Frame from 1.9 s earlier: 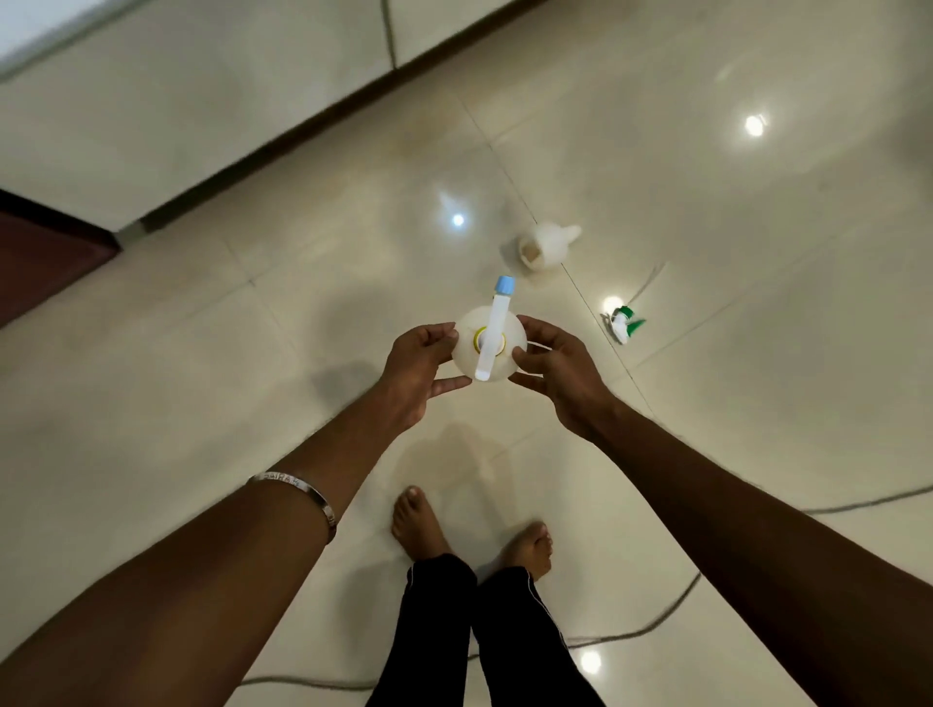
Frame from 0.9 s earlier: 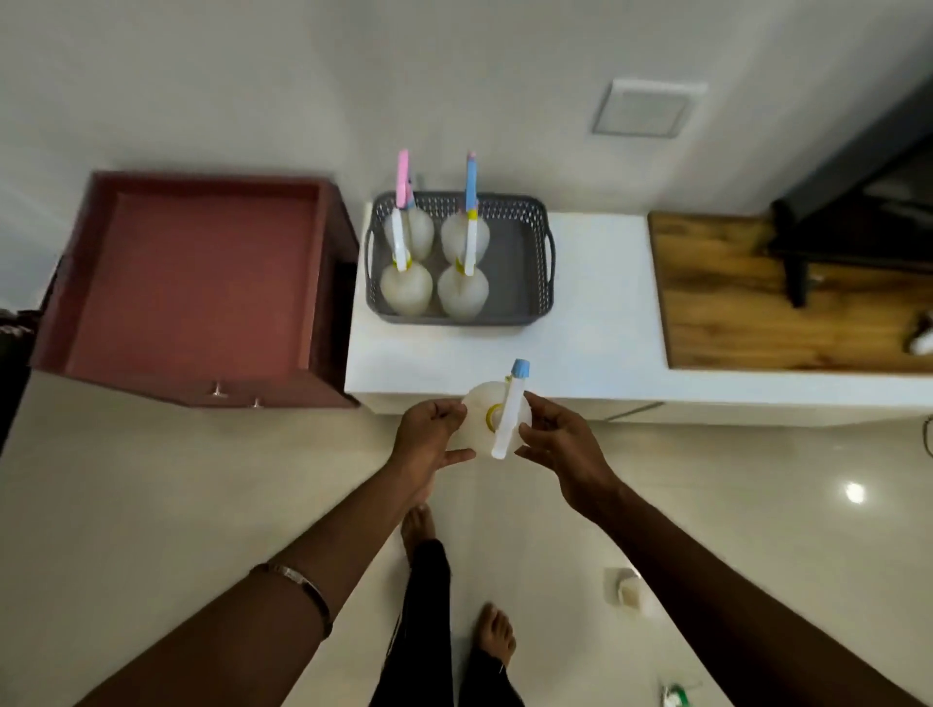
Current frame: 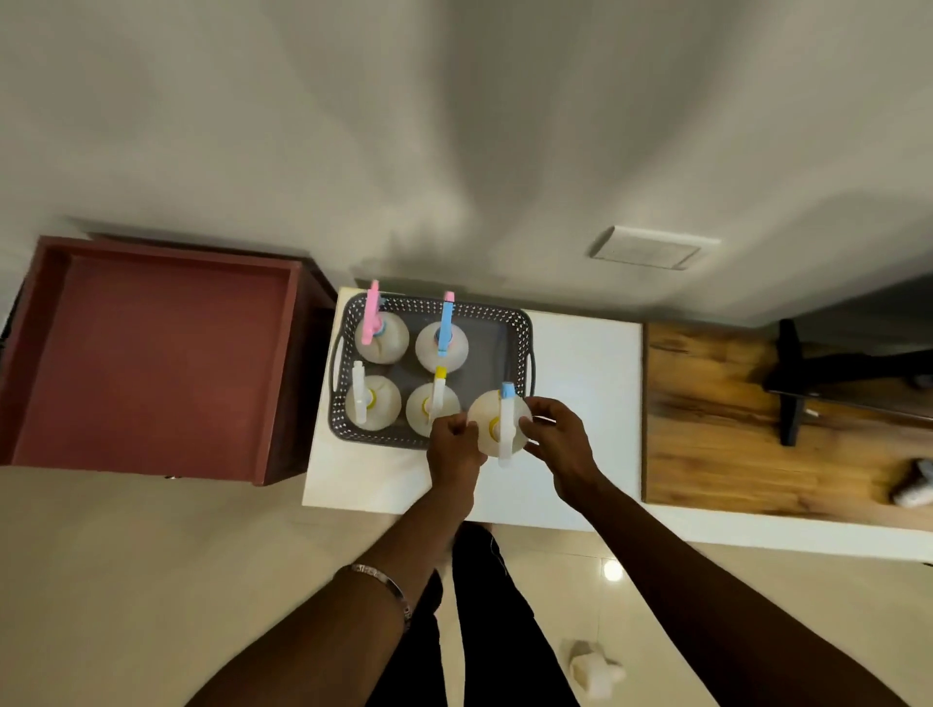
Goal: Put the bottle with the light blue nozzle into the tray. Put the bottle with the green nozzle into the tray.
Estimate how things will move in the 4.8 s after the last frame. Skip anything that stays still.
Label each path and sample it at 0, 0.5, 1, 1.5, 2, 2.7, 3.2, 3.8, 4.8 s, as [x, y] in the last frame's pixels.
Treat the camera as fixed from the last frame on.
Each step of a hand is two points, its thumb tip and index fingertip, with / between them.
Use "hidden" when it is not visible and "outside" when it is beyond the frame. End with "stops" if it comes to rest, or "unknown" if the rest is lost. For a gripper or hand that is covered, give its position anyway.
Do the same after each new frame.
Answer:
left hand: [473, 426]/[472, 420] [476, 429]/[469, 416] [482, 430]/[475, 421] [474, 428]/[473, 423] [477, 427]/[470, 416] [483, 444]/[478, 439] [505, 549]/[496, 530] outside/[547, 688] outside/[676, 697]
right hand: [522, 424]/[522, 408] [514, 423]/[514, 412] [510, 422]/[503, 408] [505, 417]/[493, 409] [509, 414]/[496, 417] [517, 432]/[516, 427] [549, 559]/[560, 538] outside outside

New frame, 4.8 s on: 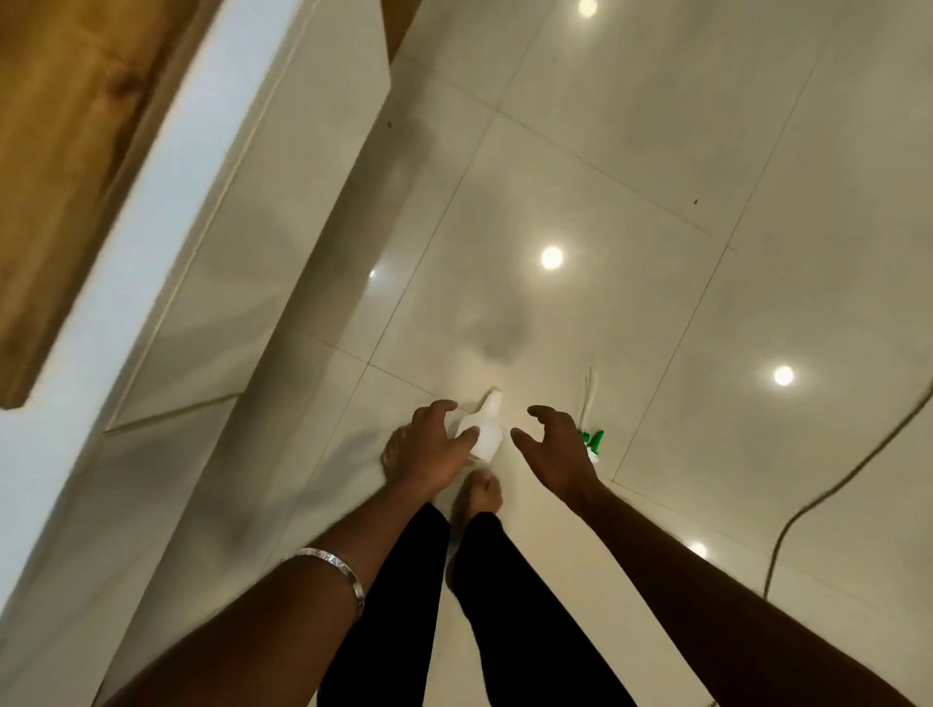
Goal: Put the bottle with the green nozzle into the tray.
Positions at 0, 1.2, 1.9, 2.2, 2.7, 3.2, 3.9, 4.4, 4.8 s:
white round bottle body for green sprayer: [481, 433] [502, 424] [505, 429] [506, 430] [511, 434] [514, 436] [558, 406] [556, 380] [551, 378]
green and white spray nozzle: [592, 446] [579, 444] [566, 457] [569, 423] [627, 364] [596, 383] [614, 349] [622, 322] [623, 334]
left hand: [479, 429]/[458, 405] [518, 449]/[493, 414] [524, 452]/[498, 415] [524, 456]/[498, 412] [525, 464]/[502, 409] [530, 463]/[507, 412] [577, 434]/[551, 378] [536, 363]/[515, 351] [565, 412]/[537, 360]
right hand: [515, 431]/[531, 409] [599, 461]/[585, 442] [586, 452]/[571, 438] [584, 420]/[587, 401] [617, 368]/[621, 358] [588, 386]/[588, 377] [605, 357]/[584, 348] [607, 329]/[594, 330] [601, 339]/[591, 342]

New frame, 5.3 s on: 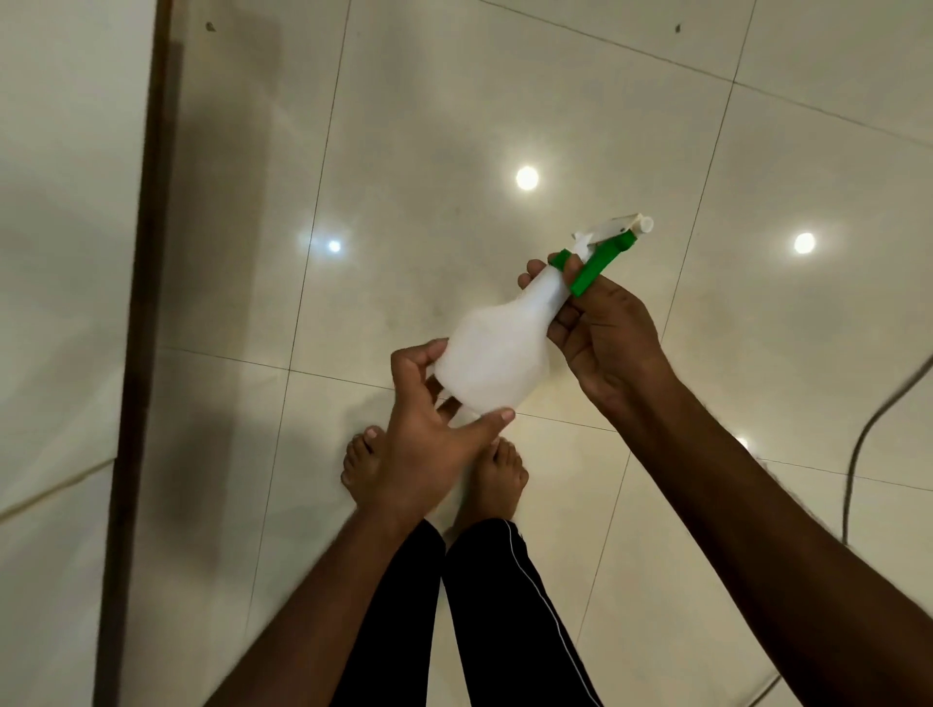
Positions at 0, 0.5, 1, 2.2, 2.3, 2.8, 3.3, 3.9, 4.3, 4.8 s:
white round bottle body for green sprayer: [496, 354] [493, 420] [470, 386] [406, 505] [397, 536] outside outside hidden hidden hidden
green and white spray nozzle: [599, 246] [507, 295] [500, 308] [369, 507] [358, 553] outside hidden hidden hidden hidden
left hand: [512, 412]/[451, 343] [464, 373]/[509, 419] [447, 384]/[453, 367] [332, 579]/[360, 540] [321, 636]/[348, 585] outside unknown
right hand: [564, 260]/[545, 263] [494, 337]/[463, 313] [496, 358]/[482, 348] [402, 515]/[378, 491] [387, 557]/[364, 534] outside unknown

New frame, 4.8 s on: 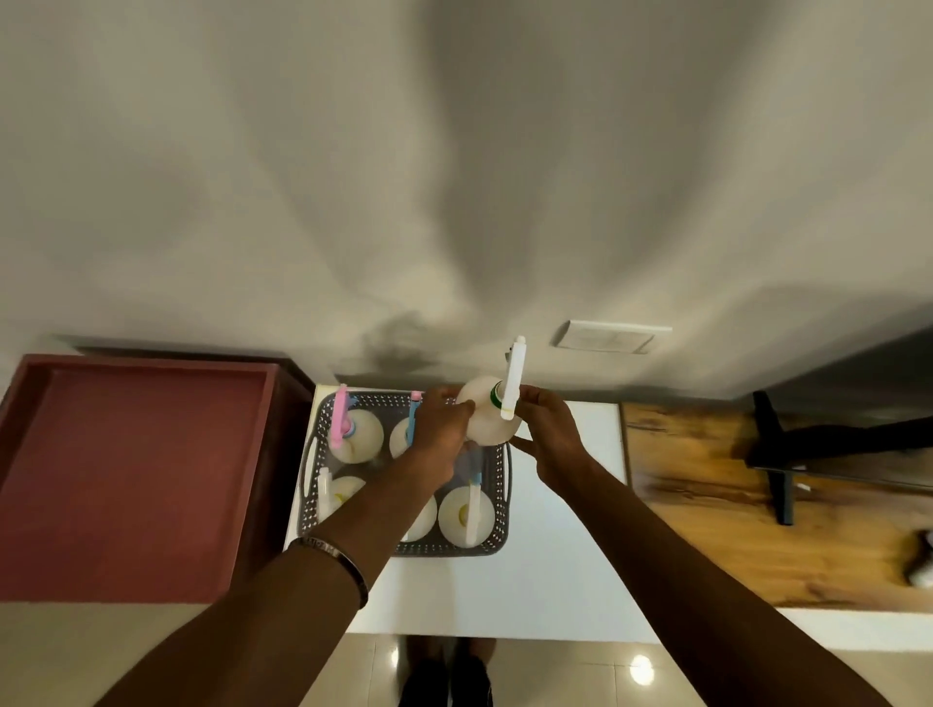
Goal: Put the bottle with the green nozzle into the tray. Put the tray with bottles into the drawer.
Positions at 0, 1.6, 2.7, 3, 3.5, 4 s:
white round bottle body for green sprayer: [487, 413] [474, 443] [466, 445] stops
green and white spray nozzle: [512, 380] [474, 424] [474, 427] [474, 427] [474, 427] hidden
left hand: [472, 402]/[460, 391] [457, 431]/[458, 434] [462, 566]/[450, 536] [393, 697]/[393, 659] outside [409, 686]/[415, 679]
right hand: [511, 407]/[504, 398] [493, 447]/[480, 430] [532, 585]/[525, 568] outside/[509, 685] outside [476, 693]/[479, 680]

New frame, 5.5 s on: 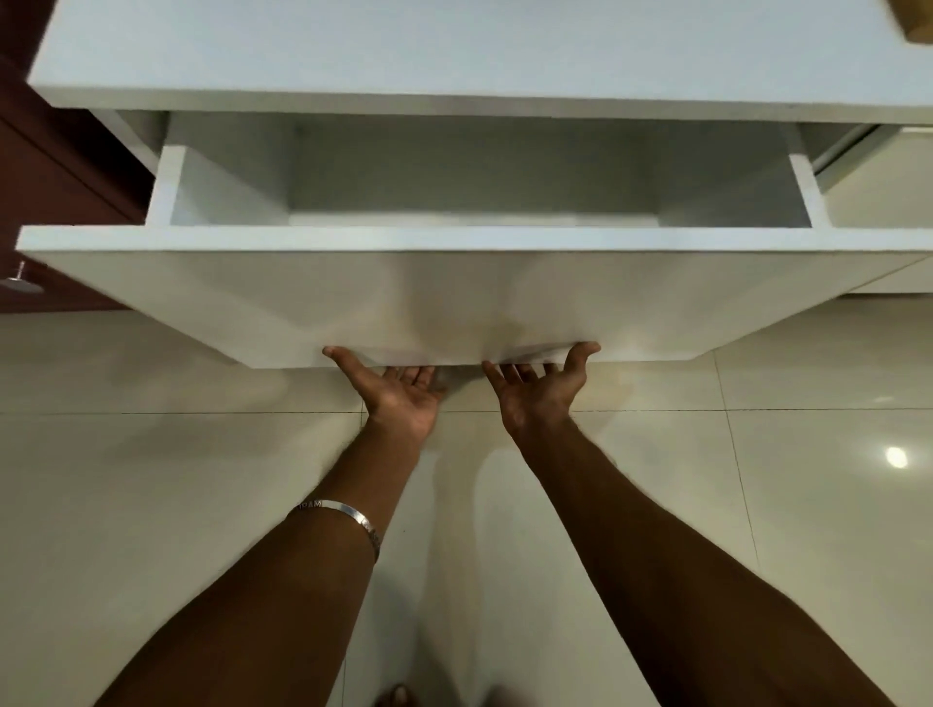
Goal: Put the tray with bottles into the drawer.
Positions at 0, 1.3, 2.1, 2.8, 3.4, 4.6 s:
white drawer: [469, 277] [477, 431] [495, 406] stops
left hand: [334, 336]/[406, 339] [322, 611]/[406, 558] outside/[390, 658] unknown
right hand: [587, 334]/[541, 341] [615, 570]/[557, 547] [686, 672]/[615, 635] unknown

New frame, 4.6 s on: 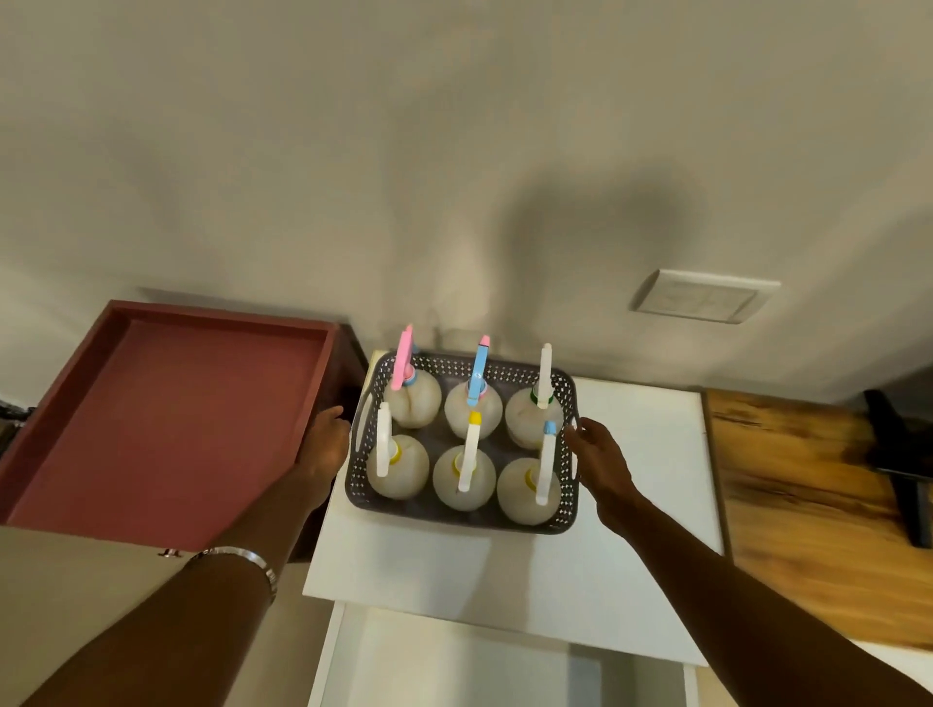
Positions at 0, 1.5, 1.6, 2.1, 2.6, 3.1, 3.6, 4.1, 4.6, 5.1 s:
spray bottle with light blue nozzle: [531, 487] [540, 512] [544, 525] [578, 644] outside outside outside outside outside outside
white round bottle body for green sprayer: [532, 417] [538, 440] [543, 450] [577, 552] outside outside outside outside [558, 706] [557, 703]
green and white spray nozzle: [544, 378] [557, 403] [563, 413] [606, 529] outside outside outside outside outside outside
gray perforated plastic tray: [464, 443] [473, 457] [475, 467] [496, 557] outside outside outside outside outside outside
left hand: [345, 425]/[340, 403] [371, 433]/[374, 429] [371, 441]/[373, 436] [378, 544]/[380, 530] outside outside outside outside/[408, 703] outside/[406, 696] [414, 705]/[406, 689]
right hand: [567, 426]/[568, 425] [588, 467]/[585, 438] [592, 477]/[592, 450] [636, 593]/[635, 555] outside outside outside outside outside outside

